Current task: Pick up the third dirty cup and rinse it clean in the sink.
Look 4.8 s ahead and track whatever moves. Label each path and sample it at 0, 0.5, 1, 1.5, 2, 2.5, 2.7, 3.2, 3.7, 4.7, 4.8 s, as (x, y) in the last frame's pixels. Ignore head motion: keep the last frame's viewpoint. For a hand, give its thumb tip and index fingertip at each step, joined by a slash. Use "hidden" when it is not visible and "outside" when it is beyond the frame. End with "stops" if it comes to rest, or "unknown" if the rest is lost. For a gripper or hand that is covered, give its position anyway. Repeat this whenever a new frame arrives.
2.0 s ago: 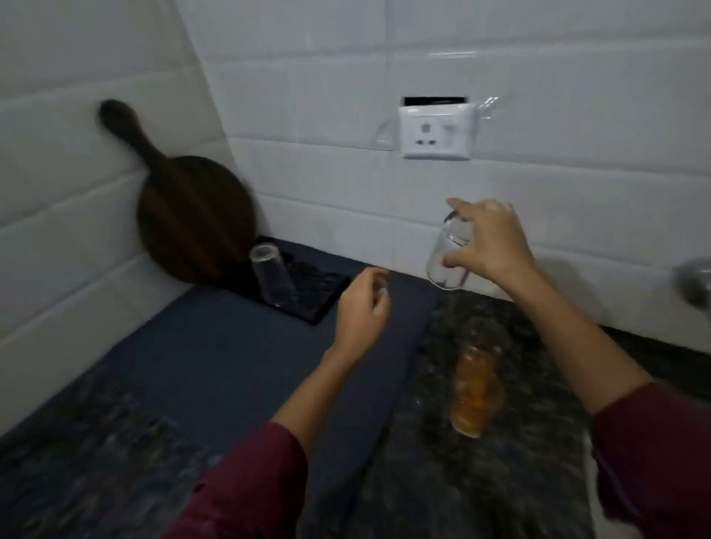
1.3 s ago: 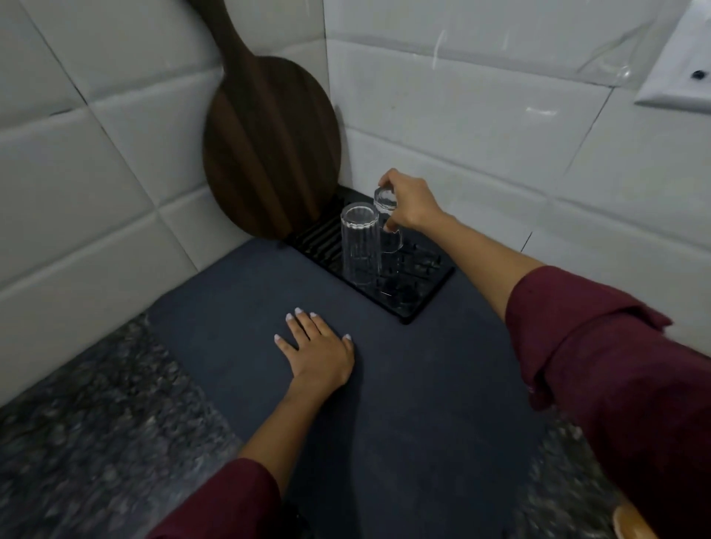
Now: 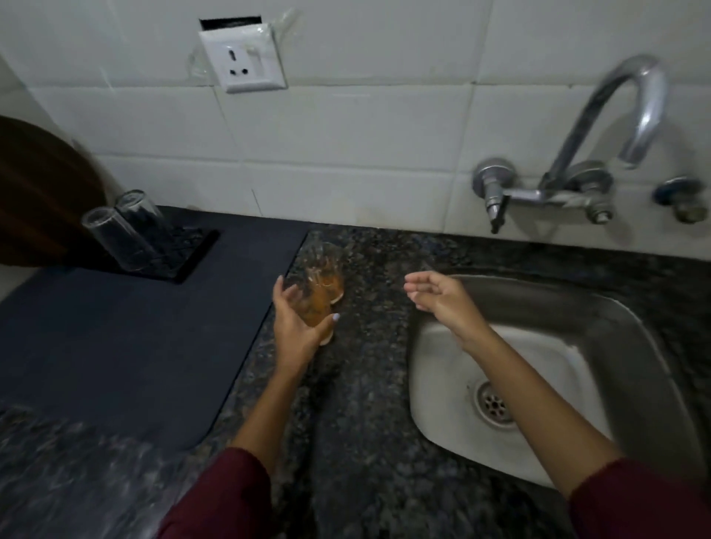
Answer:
clear glass cup: (314, 313) (362, 296) (438, 286) (471, 299) (518, 304) (513, 286) (513, 298) (505, 306) (504, 306) (500, 349) (502, 352)
left hand: (340, 312)/(285, 279) (389, 315)/(362, 281) (463, 303)/(439, 267) (496, 324)/(478, 282) (534, 304)/(526, 289) (512, 265)/(527, 281) (515, 273)/(516, 288) (515, 280)/(515, 288) (511, 277)/(507, 283) (518, 297)/(535, 339) (520, 305)/(544, 347)
right hand: (412, 297)/(406, 283) (494, 220)/(515, 201) (501, 207)/(506, 191) (517, 282)/(511, 260) (537, 295)/(527, 301) (516, 289)/(504, 285) (523, 322)/(510, 317) (532, 328)/(521, 316) (527, 324)/(524, 303) (525, 329)/(524, 325) (526, 325)/(522, 324)

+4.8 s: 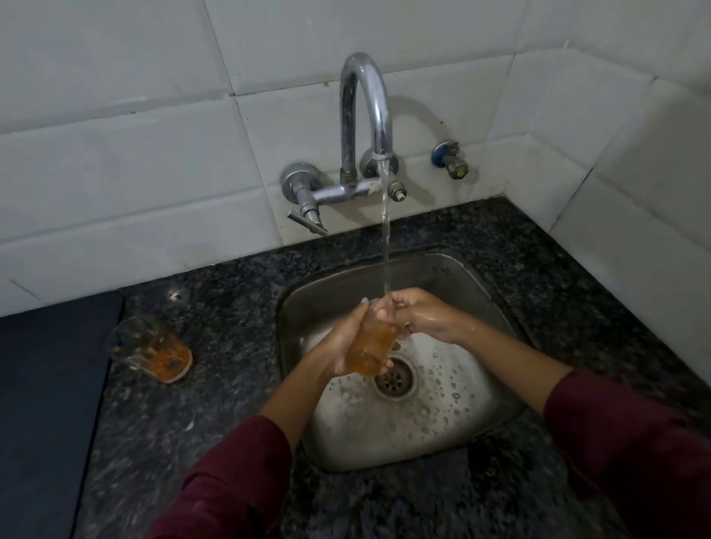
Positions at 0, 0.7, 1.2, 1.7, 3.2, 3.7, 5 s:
clear glass cup: (372, 341) (381, 335) (385, 312) (389, 299) (382, 304) (389, 283) (395, 282)
left hand: (366, 297)/(399, 325) (402, 328)/(400, 316) (408, 326)/(385, 292) (402, 312)/(380, 289) (405, 290)/(386, 278) (375, 253)/(401, 275) (317, 215)/(290, 210)
right hand: (374, 316)/(373, 315) (390, 302)/(380, 314) (390, 298)/(381, 310) (386, 288)/(379, 298) (392, 263)/(377, 260) (419, 288)/(410, 276) (395, 302)/(409, 264)

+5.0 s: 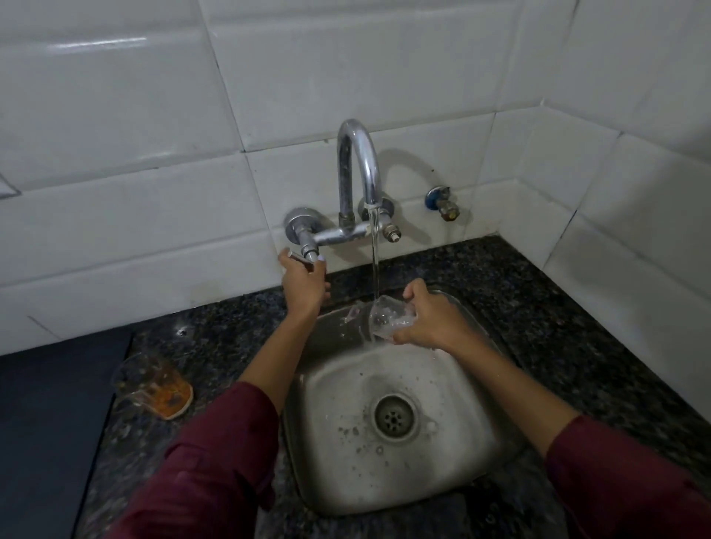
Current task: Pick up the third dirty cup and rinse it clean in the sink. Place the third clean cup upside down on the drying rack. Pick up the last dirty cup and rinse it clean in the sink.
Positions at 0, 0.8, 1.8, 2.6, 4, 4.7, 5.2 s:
clear glass cup: (390, 319) (401, 345) (367, 334) outside outside stops
clear faceted glass cup: (156, 387) (156, 387) (156, 387) (156, 387) (154, 386) (237, 342) (309, 350)
left hand: (317, 256)/(292, 251) (321, 293)/(305, 271) (380, 373)/(362, 334) outside (150, 413)/(120, 383) (253, 351)/(222, 327) (325, 368)/(303, 335)
right hand: (390, 338)/(404, 301) (395, 359)/(387, 311) (346, 355)/(362, 320) outside (121, 371)/(107, 367) (305, 272)/(326, 256) (313, 266)/(307, 232)

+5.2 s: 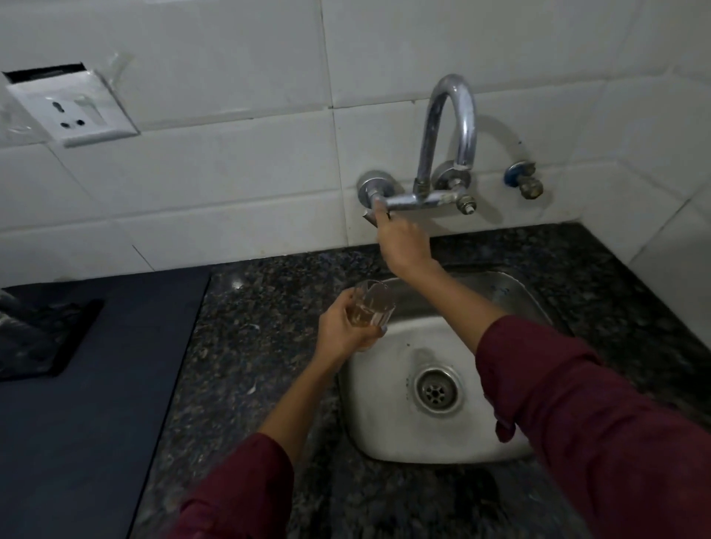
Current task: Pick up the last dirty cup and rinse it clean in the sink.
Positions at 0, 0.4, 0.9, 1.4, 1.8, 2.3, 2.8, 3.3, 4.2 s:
clear faceted glass cup: (369, 309) (418, 313) (415, 293) (416, 301) (414, 298) (414, 312) (415, 318) (422, 335) (436, 338)
left hand: (384, 328)/(366, 294) (434, 337)/(419, 301) (394, 273)/(403, 278) (403, 284)/(413, 287) (406, 271)/(413, 277) (409, 287)/(414, 289) (409, 288)/(410, 293) (412, 305)/(426, 323) (448, 325)/(455, 329)
right hand: (384, 228)/(382, 194) (425, 327)/(421, 317) (420, 307)/(406, 297) (435, 323)/(409, 314) (421, 328)/(390, 302) (428, 345)/(402, 335) (437, 351)/(413, 339) (437, 324)/(431, 323) (444, 303)/(443, 312)

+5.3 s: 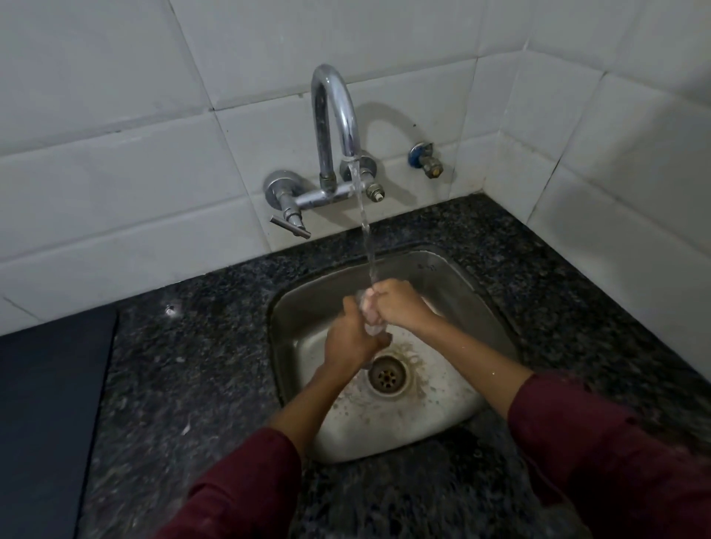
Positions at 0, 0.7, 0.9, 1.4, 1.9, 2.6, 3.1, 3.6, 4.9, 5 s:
clear faceted glass cup: (372, 312) (373, 308) (363, 324) (378, 347) (367, 332) (363, 276) (359, 265) (353, 265) (359, 277) (355, 277)
left hand: (390, 333)/(362, 306) (392, 327)/(364, 298) (391, 323)/(376, 301) (399, 322)/(388, 320) (350, 295)/(360, 309) (339, 239)/(348, 256) (347, 232)/(351, 242) (331, 235)/(338, 239) (375, 285)/(355, 244) (359, 286)/(344, 247)
right hand: (369, 314)/(362, 313) (372, 295)/(363, 301) (371, 288)/(365, 302) (373, 311)/(365, 314) (373, 314)/(375, 300) (350, 309)/(365, 241) (347, 296)/(361, 225) (347, 289)/(348, 238) (350, 298)/(357, 255) (344, 303)/(350, 258)

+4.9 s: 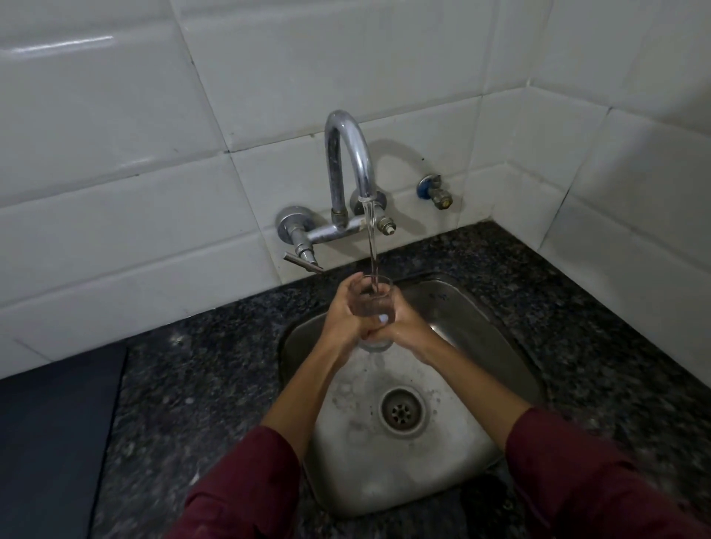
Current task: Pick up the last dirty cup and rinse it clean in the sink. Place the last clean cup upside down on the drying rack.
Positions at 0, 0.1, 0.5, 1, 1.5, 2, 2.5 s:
clear faceted glass cup: (373, 312) (369, 312) (390, 316) (415, 338) (398, 356) (148, 373) outside
metal tap handle: (303, 262) (303, 262) (299, 258) (297, 242) (310, 262) (310, 262) hidden
left hand: (391, 321)/(367, 278) (374, 322)/(357, 281) (315, 259)/(290, 253) (311, 259)/(291, 238) (314, 328)/(302, 312) (48, 456)/(55, 443) outside
right hand: (364, 335)/(370, 290) (359, 340)/(363, 293) (407, 338)/(394, 299) (420, 355)/(404, 303) (388, 370)/(387, 310) (137, 398)/(124, 336) outside

